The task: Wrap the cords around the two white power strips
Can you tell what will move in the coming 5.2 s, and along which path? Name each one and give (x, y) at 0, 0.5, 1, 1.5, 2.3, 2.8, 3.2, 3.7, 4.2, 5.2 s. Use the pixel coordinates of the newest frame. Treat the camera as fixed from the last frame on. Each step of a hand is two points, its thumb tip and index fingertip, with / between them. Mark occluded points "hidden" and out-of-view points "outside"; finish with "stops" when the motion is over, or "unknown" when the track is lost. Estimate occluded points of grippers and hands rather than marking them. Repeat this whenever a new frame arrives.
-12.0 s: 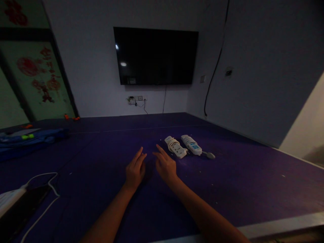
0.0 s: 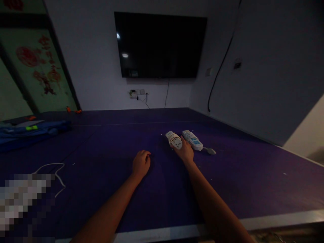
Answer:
white power strip with white cord and plug: (174, 140) (175, 140) (174, 140) (178, 136) (143, 146) (139, 146) (140, 146) (143, 146) (142, 146) (155, 150)
left hand: (147, 156)/(152, 155) (148, 156)/(152, 155) (148, 156)/(152, 156) (148, 156)/(152, 155) (145, 147)/(149, 146) (144, 146)/(145, 145) (148, 149)/(145, 147) (150, 151)/(146, 147) (149, 149)/(148, 146) (153, 162)/(143, 140)
right hand: (173, 146)/(182, 137) (175, 150)/(181, 139) (178, 149)/(180, 138) (178, 144)/(183, 136) (151, 155)/(148, 153) (151, 153)/(152, 150) (148, 157)/(149, 158) (152, 150)/(152, 155) (157, 147)/(156, 151) (176, 137)/(174, 140)

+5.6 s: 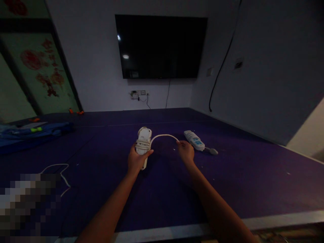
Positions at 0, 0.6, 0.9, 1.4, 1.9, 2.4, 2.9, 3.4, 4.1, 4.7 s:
white power strip with white cord and plug: (143, 145) (146, 148) (154, 151) (163, 156) (136, 148) (136, 153) (149, 160) (151, 161) (151, 154) (144, 150)
left hand: (151, 151)/(141, 143) (152, 150)/(145, 145) (160, 162)/(151, 143) (161, 171)/(155, 144) (143, 147)/(139, 146) (140, 151)/(139, 152) (151, 167)/(150, 153) (153, 168)/(151, 149) (148, 167)/(145, 150) (149, 157)/(137, 144)
right hand: (177, 141)/(177, 144) (176, 144)/(176, 137) (164, 148)/(160, 140) (176, 141)/(173, 136) (176, 148)/(173, 143) (161, 155)/(155, 145) (159, 157)/(152, 149) (160, 156)/(157, 157) (170, 148)/(167, 147) (154, 165)/(150, 156)

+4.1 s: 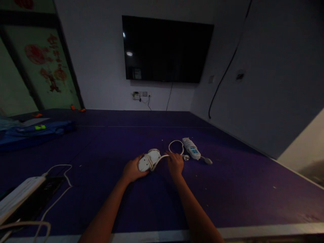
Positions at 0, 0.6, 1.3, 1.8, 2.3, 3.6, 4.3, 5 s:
white power strip with white cord and plug: (149, 160) (143, 156) (149, 160) (132, 155) (153, 163) (158, 171) (144, 156) (157, 172)
left hand: (146, 173)/(144, 155) (147, 164)/(137, 150) (145, 170)/(141, 152) (135, 156)/(133, 150) (153, 175)/(148, 152) (148, 179)/(151, 157) (144, 163)/(134, 149) (150, 179)/(148, 157)
right hand: (168, 156)/(165, 154) (151, 171)/(148, 162) (167, 155)/(164, 154) (169, 153)/(166, 158) (170, 153)/(168, 154) (170, 153)/(168, 154) (166, 159)/(165, 151) (158, 158)/(160, 164)

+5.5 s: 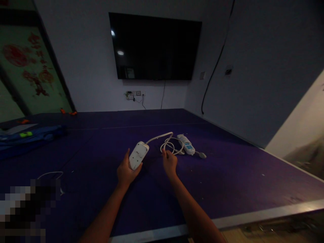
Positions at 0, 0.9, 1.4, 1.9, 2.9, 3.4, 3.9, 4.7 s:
white power strip with white cord and plug: (138, 155) (131, 160) (134, 164) (136, 168) (135, 174) stops
left hand: (140, 163)/(128, 150) (128, 154)/(137, 155) (136, 159)/(137, 161) (137, 158)/(140, 162) (140, 166)/(133, 168) (138, 134)/(142, 143) (142, 134)/(147, 135) (142, 130)/(146, 125)
right hand: (163, 150)/(163, 158) (151, 159)/(155, 163) (151, 160)/(155, 163) (153, 158)/(155, 160) (151, 160)/(154, 162) (143, 144)/(141, 145) (126, 143)/(129, 149) (136, 135)/(131, 131)

